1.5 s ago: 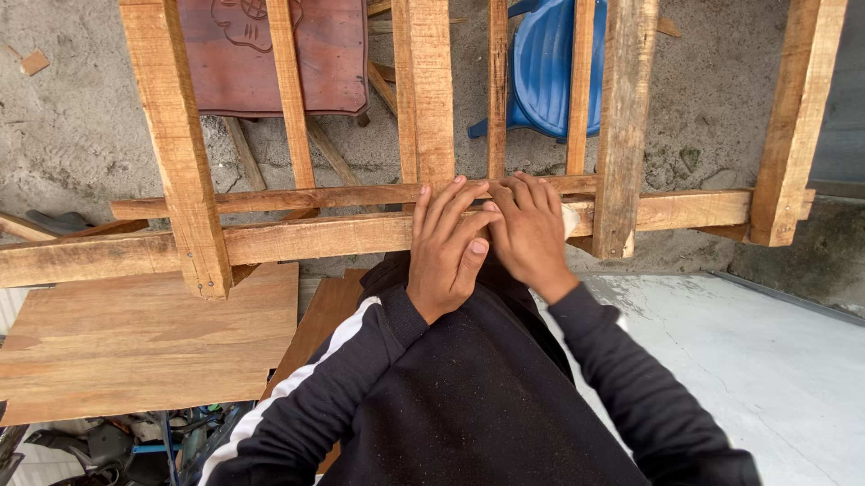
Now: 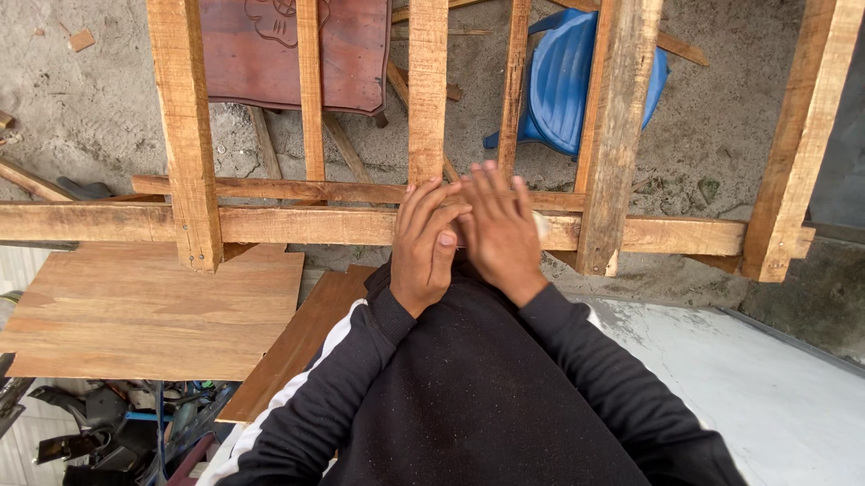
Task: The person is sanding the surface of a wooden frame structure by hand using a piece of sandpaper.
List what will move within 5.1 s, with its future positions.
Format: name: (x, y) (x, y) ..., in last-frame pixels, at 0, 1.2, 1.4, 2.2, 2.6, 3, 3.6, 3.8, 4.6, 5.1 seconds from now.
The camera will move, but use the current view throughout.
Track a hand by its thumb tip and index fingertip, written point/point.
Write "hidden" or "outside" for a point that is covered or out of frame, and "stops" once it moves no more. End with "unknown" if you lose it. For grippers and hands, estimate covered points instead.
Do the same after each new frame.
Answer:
folded piece of sandpaper: (538, 227) (532, 223) (500, 232) (574, 218) (535, 215) hidden hidden hidden (499, 225) (496, 229)
left hand: (448, 228)/(469, 206) (489, 235)/(482, 184) (486, 234)/(483, 188) (462, 222)/(465, 178) (460, 222)/(462, 179) (461, 221)/(463, 180) (461, 222)/(469, 188) (469, 222)/(478, 194) (473, 225)/(484, 205) (475, 224)/(486, 205)
right hand: (461, 212)/(467, 173) (449, 224)/(453, 173) (502, 216)/(511, 179) (498, 210)/(509, 172) (500, 211)/(508, 171) (461, 213)/(463, 191) (454, 214)/(469, 185) (479, 205)/(489, 180) (510, 188)/(529, 162) (503, 192)/(513, 160)

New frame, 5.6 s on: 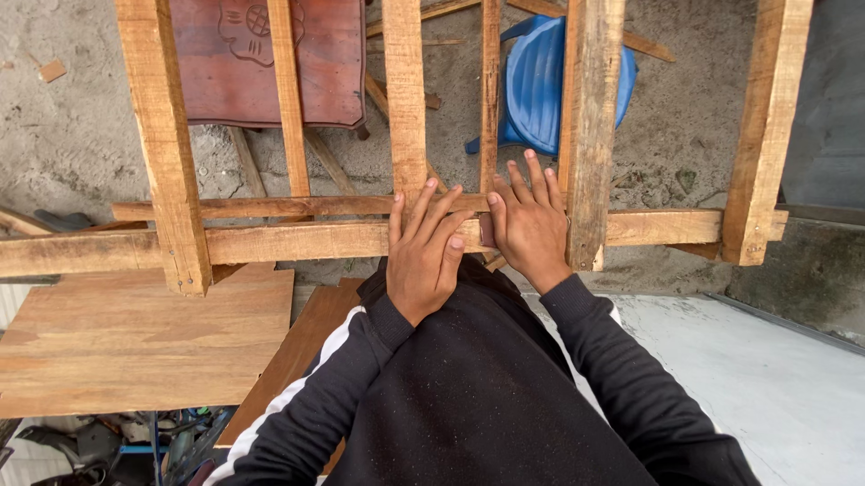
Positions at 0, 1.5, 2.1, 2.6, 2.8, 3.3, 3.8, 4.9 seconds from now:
folded piece of sandpaper: (489, 231) (471, 247) (477, 213) (532, 242) (481, 208) (402, 223) (333, 230) (306, 218)
left hand: (459, 234)/(469, 211) (415, 240)/(426, 213) (380, 227)/(385, 205) (383, 231)/(386, 202) (374, 234)/(379, 204) (292, 235)/(291, 206) (213, 254)/(237, 216) (174, 238)/(188, 218)
right hand: (494, 196)/(498, 179) (451, 279)/(469, 202) (467, 221)/(469, 187) (469, 208)/(477, 184) (470, 212)/(462, 179) (327, 254)/(327, 209) (263, 246)/(261, 206) (243, 260)/(226, 213)

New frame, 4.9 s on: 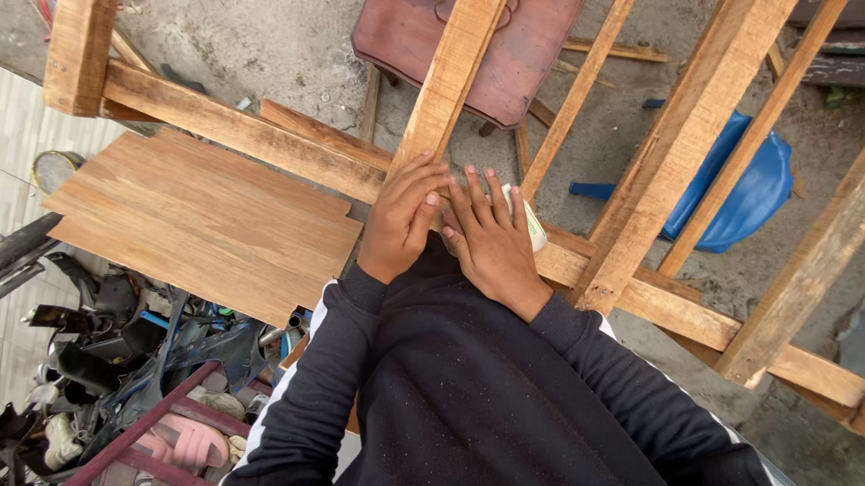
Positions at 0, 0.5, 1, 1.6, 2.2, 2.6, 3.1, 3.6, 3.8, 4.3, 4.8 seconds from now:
folded piece of sandpaper: (528, 221) (505, 229) (500, 223) (505, 226) (471, 199) (532, 245) (550, 251) (573, 259) (563, 246) (540, 215) (552, 260)
left hand: (435, 192)/(447, 178) (425, 203)/(444, 178) stops
right hand: (447, 230)/(454, 181) (439, 213)/(452, 180) (457, 227)/(487, 207) (486, 239)/(529, 199) (462, 198)/(475, 194) (463, 201)/(484, 175) (489, 199)/(497, 201) (519, 212)/(522, 217) (529, 206)/(540, 221) (523, 210)/(537, 221) (497, 201)/(515, 210)

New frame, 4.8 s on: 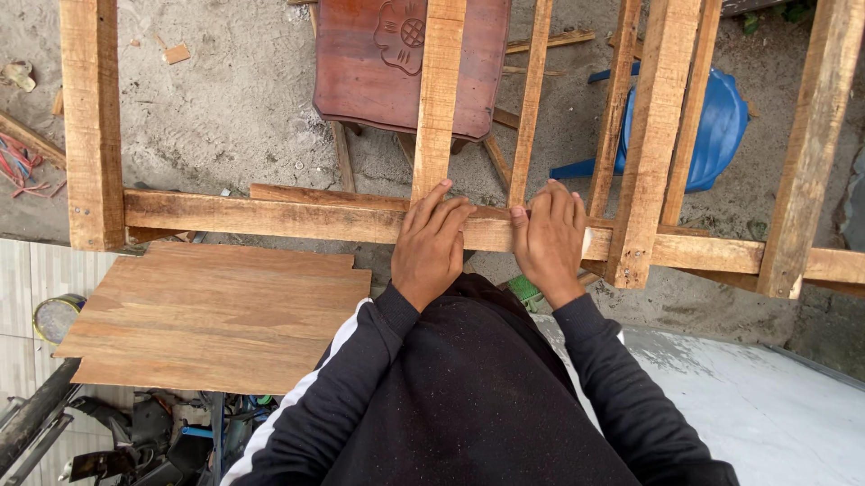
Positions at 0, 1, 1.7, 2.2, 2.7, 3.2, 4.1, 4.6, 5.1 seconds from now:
folded piece of sandpaper: (584, 240) (543, 239) (487, 229) (523, 232) (468, 217) (519, 213) (541, 216) hidden hidden
left hand: (458, 230)/(471, 208) (449, 218)/(457, 185) (453, 217)/(461, 185) (452, 221)/(465, 193) (456, 220)/(466, 190) (457, 220)/(467, 188) (459, 221)/(464, 181) (445, 223)/(462, 188) (463, 229)/(469, 187)
right hand: (516, 205)/(532, 208) (468, 207)/(470, 196) (493, 207)/(495, 189) (540, 214)/(540, 200) (464, 216)/(481, 209) (503, 207)/(517, 204) (478, 199)/(493, 191) (471, 203)/(485, 200) (508, 200)/(519, 203)

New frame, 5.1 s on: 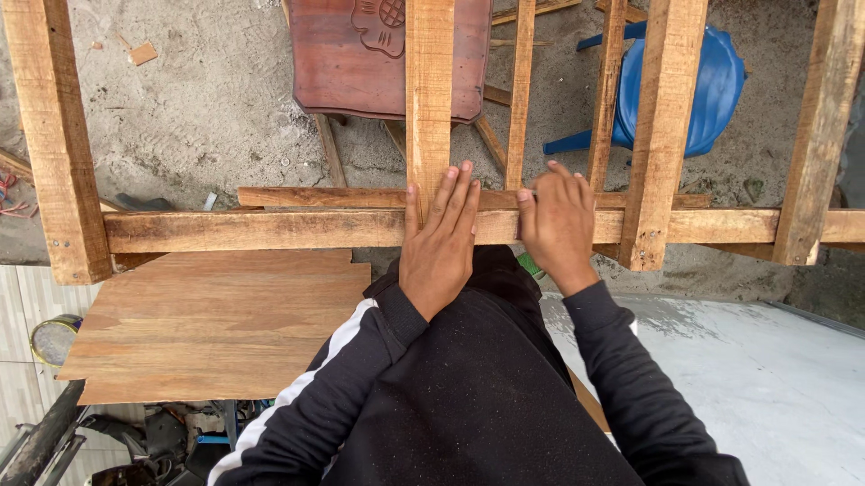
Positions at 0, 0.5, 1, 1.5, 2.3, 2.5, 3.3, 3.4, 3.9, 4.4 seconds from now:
folded piece of sandpaper: hidden hidden hidden hidden (584, 220) (553, 227) (599, 229) (588, 229) (544, 217) hidden
left hand: (474, 226)/(477, 181) (484, 225)/(482, 201) (482, 226)/(480, 203) (480, 230)/(489, 204) stops
right hand: (519, 190)/(529, 191) (505, 195)/(513, 196) (535, 194)/(534, 190) (533, 198)/(532, 194) (518, 202)/(519, 195) (555, 188)/(553, 190) (531, 198)/(531, 188) (518, 206)/(519, 193) (551, 182)/(558, 188) (535, 196)/(551, 206)

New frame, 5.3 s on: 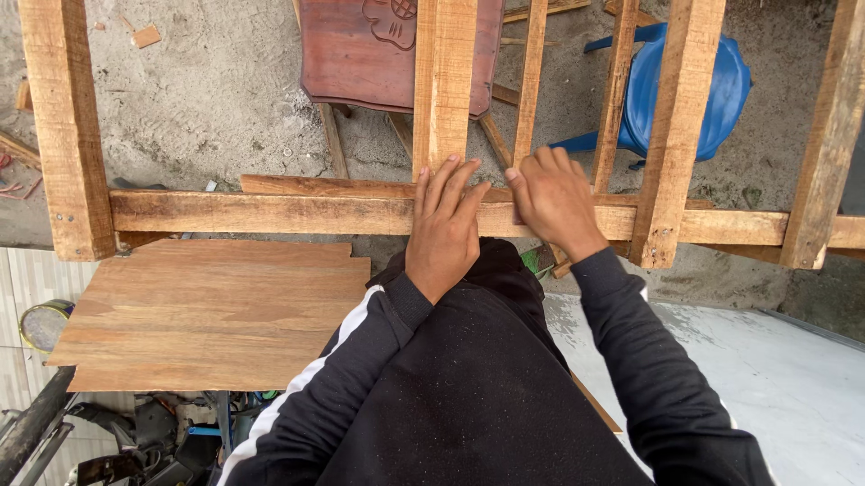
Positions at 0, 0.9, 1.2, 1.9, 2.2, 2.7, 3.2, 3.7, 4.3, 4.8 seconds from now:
folded piece of sandpaper: hidden (543, 203) (546, 200) (504, 208) (534, 203) (539, 201) (543, 199) (547, 197) (496, 194) (523, 197)
right hand: (508, 173)/(522, 180) (534, 165)/(551, 177) (533, 177)/(550, 181) (484, 232)/(503, 189) (524, 212)/(529, 192) (509, 209)/(508, 198) (503, 208)/(502, 196) (548, 204)/(548, 207) (500, 196)/(499, 193) (526, 204)/(525, 197)

